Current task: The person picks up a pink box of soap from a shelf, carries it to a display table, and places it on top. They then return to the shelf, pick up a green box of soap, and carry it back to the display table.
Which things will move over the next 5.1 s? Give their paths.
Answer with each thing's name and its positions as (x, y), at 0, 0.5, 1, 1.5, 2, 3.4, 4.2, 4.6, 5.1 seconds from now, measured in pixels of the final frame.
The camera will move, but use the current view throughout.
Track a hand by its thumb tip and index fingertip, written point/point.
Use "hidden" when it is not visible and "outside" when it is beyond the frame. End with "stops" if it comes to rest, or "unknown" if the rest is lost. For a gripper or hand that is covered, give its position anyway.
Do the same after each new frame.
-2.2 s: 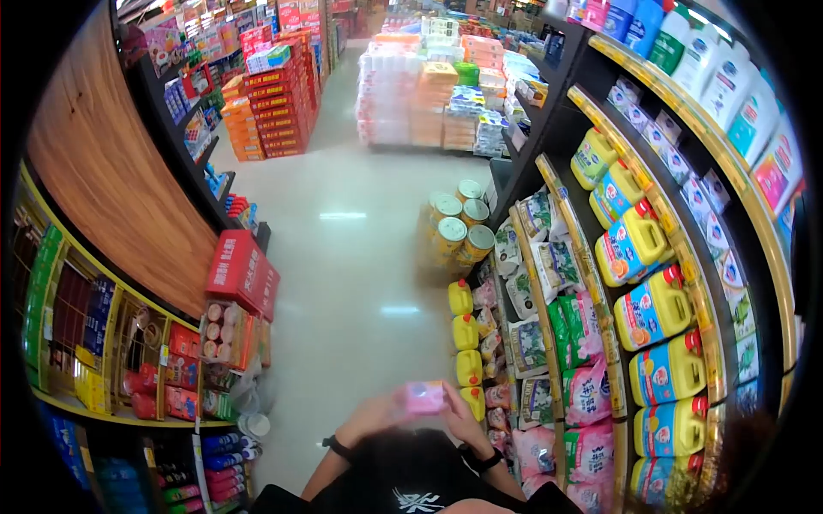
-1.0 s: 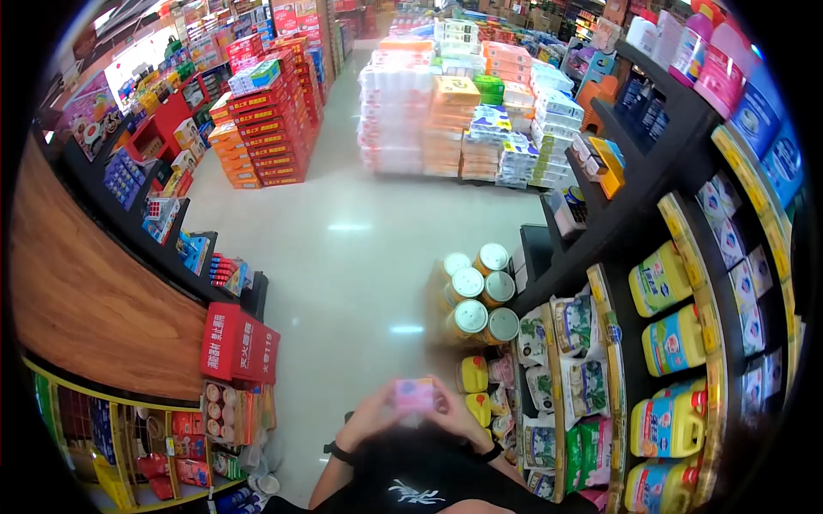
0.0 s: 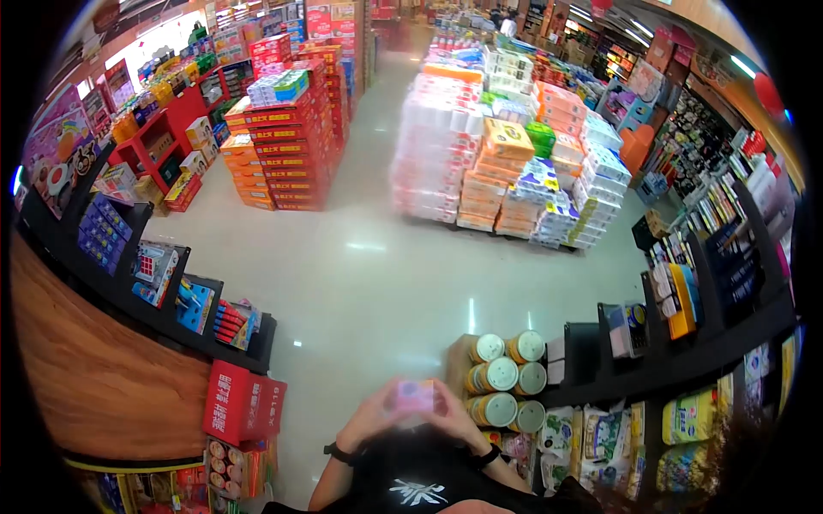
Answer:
pink soap box: (415, 396) (388, 342) (403, 257) (409, 212) (351, 159) (279, 124) (257, 109) (247, 98) (266, 69)
left hand: (408, 412)/(398, 378) (386, 351)/(376, 322) (401, 260)/(390, 241) (409, 213)/(399, 202) (352, 174)/(339, 154) (275, 125)/(272, 123) (251, 116)/(254, 109) (243, 105)/(246, 97) (259, 75)/(265, 66)
right hand: (420, 412)/(426, 383) (392, 355)/(400, 326) (405, 267)/(413, 248) (412, 220)/(417, 206) (353, 163)/(356, 144) (280, 125)/(282, 126) (254, 110)/(260, 107) (244, 101)/(251, 93) (266, 75)/(269, 66)

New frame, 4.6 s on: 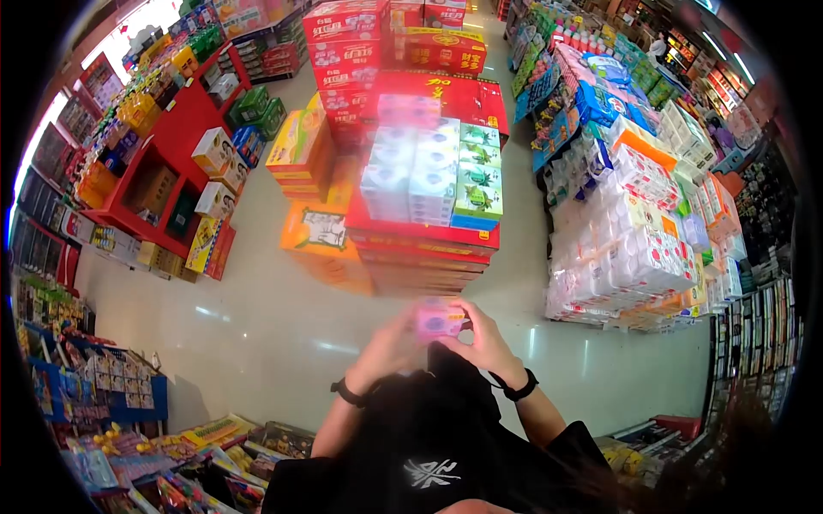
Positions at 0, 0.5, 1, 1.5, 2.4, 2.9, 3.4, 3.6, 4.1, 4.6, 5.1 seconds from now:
pink soap box: (440, 320) (451, 171) (452, 154) (460, 114) (456, 109) stops
left hand: (429, 341)/(422, 298) (432, 189)/(442, 150) (433, 146)/(444, 100) (443, 132)/(448, 99) (447, 117)/(449, 90) (385, 132)/(385, 112) (382, 129)/(383, 119) (382, 129)/(384, 119) (383, 129)/(384, 120) (383, 130)/(382, 116) (359, 144)/(349, 122)
right hand: (441, 341)/(449, 301) (458, 195)/(458, 158) (457, 171)/(456, 143) (466, 130)/(467, 103) (452, 123)/(456, 96) (453, 126)/(454, 99) (455, 128)/(451, 101) (457, 128)/(452, 101) (456, 127)/(451, 100) (461, 127)/(458, 93) (505, 143)/(505, 135)

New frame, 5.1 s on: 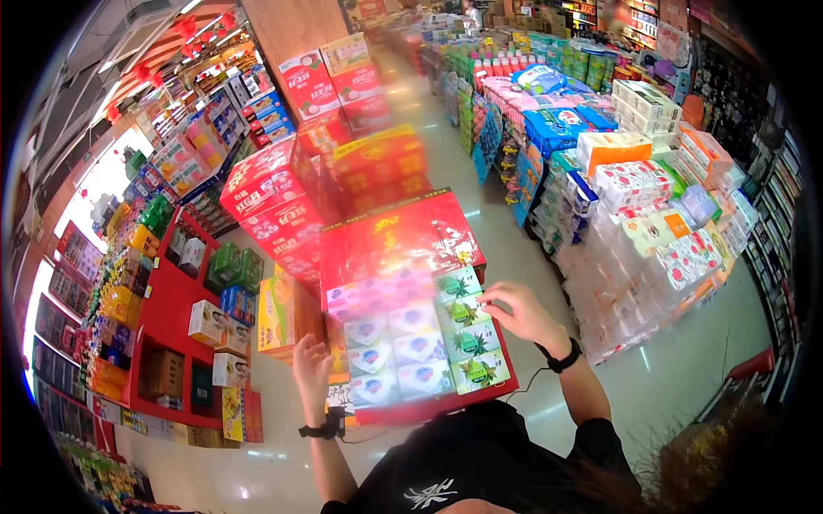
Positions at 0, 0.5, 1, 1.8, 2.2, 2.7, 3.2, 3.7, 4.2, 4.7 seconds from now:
left hand: (332, 359)/(310, 337) (380, 423)/(378, 419) (455, 485)/(453, 482) outside outside outside unknown
right hand: (486, 311)/(481, 300) (474, 426)/(474, 422) (480, 504)/(479, 498) outside outside unknown

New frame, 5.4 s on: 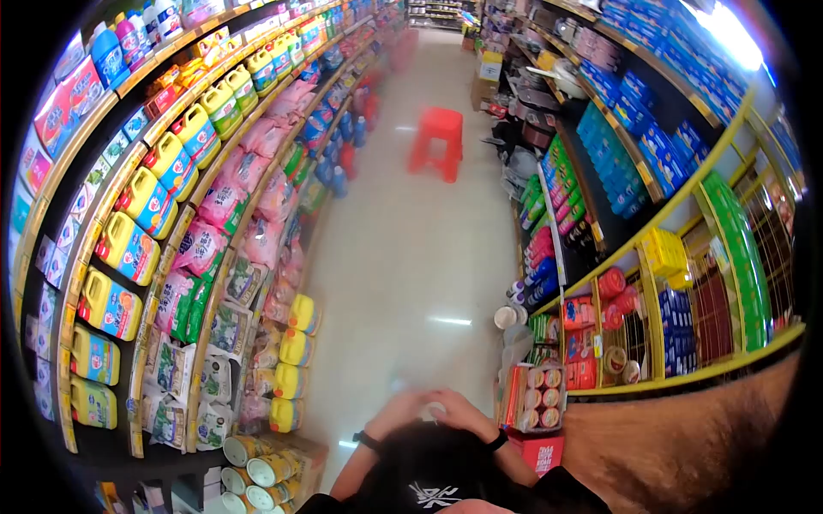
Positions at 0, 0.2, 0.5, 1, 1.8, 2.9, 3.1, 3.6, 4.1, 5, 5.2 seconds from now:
left hand: (423, 408)/(434, 397) (409, 372)/(415, 362) (393, 336)/(403, 329) (413, 233)/(419, 228) (402, 155)/(405, 153) (358, 106)/(359, 104) (356, 83)/(355, 82) (328, 27)/(320, 24) (304, 13)/(296, 8) (296, 13)/(287, 10) (297, 15)/(291, 8)
right hand: (429, 412)/(422, 404) (425, 368)/(421, 366) (425, 335)/(422, 335) (439, 222)/(436, 222) (420, 159)/(419, 162) (372, 94)/(367, 97) (369, 82)/(366, 83) (360, 62)/(356, 61) (322, 14)/(319, 10) (299, 13)/(296, 8) (303, 13)/(299, 7)

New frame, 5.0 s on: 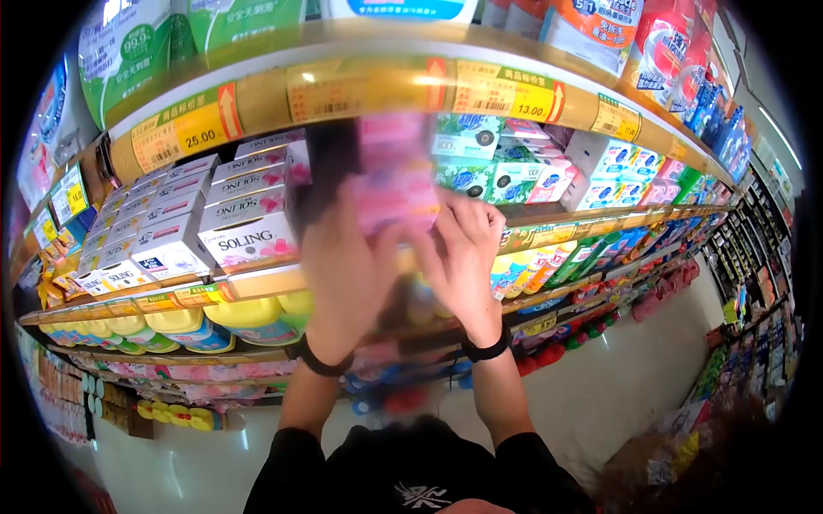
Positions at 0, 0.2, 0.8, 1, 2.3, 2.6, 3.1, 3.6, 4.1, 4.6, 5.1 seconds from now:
pink soap box: (396, 199) (397, 227) (393, 421) (393, 447) outside outside (140, 485) (121, 477) (99, 481) hidden hidden
left hand: (388, 223)/(353, 177) (381, 239)/(349, 187) (391, 428)/(361, 407) (385, 455)/(358, 438) outside outside (147, 494)/(133, 490) (124, 485)/(115, 482) unknown
right hand: (415, 229)/(427, 184) (430, 247)/(434, 197) (407, 443)/(389, 397) (401, 466)/(382, 428) outside outside/(190, 510) (145, 487)/(138, 473) (126, 479)/(119, 466) (103, 483)/(97, 474) unknown

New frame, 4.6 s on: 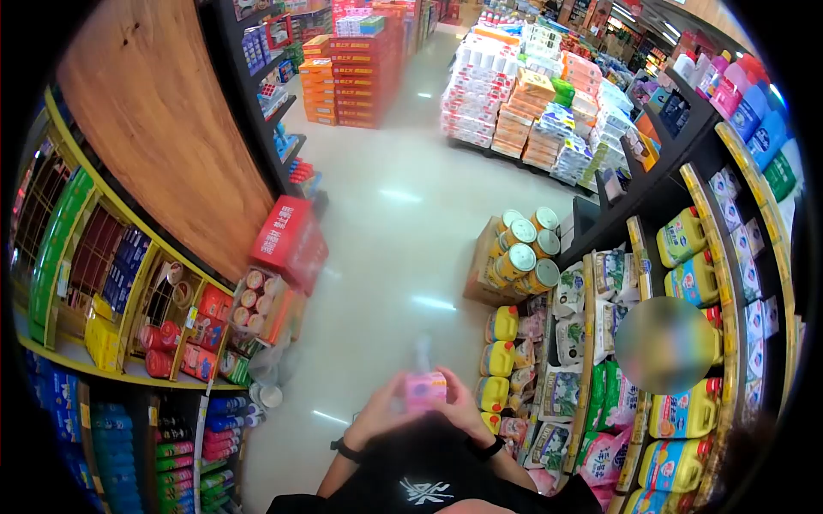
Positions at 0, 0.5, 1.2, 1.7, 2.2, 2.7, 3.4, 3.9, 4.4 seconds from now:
pink soap box: (426, 391) (454, 265) (454, 192) (413, 133) (389, 113) (395, 86) (394, 66) (384, 50) (367, 41)
left hand: (422, 414)/(408, 369) (455, 282)/(443, 243) (453, 200)/(443, 176) (408, 126)/(404, 127) (382, 104)/(381, 111) (389, 85)/(384, 86) (389, 69)/(386, 68) (381, 54)/(378, 50) (365, 44)/(362, 39)
right hand: (427, 401)/(436, 368) (455, 277)/(464, 254) (456, 208)/(463, 190) (417, 138)/(418, 138) (398, 112)/(393, 118) (399, 85)/(401, 88) (399, 69)/(400, 63) (386, 54)/(390, 48) (369, 45)/(372, 40)

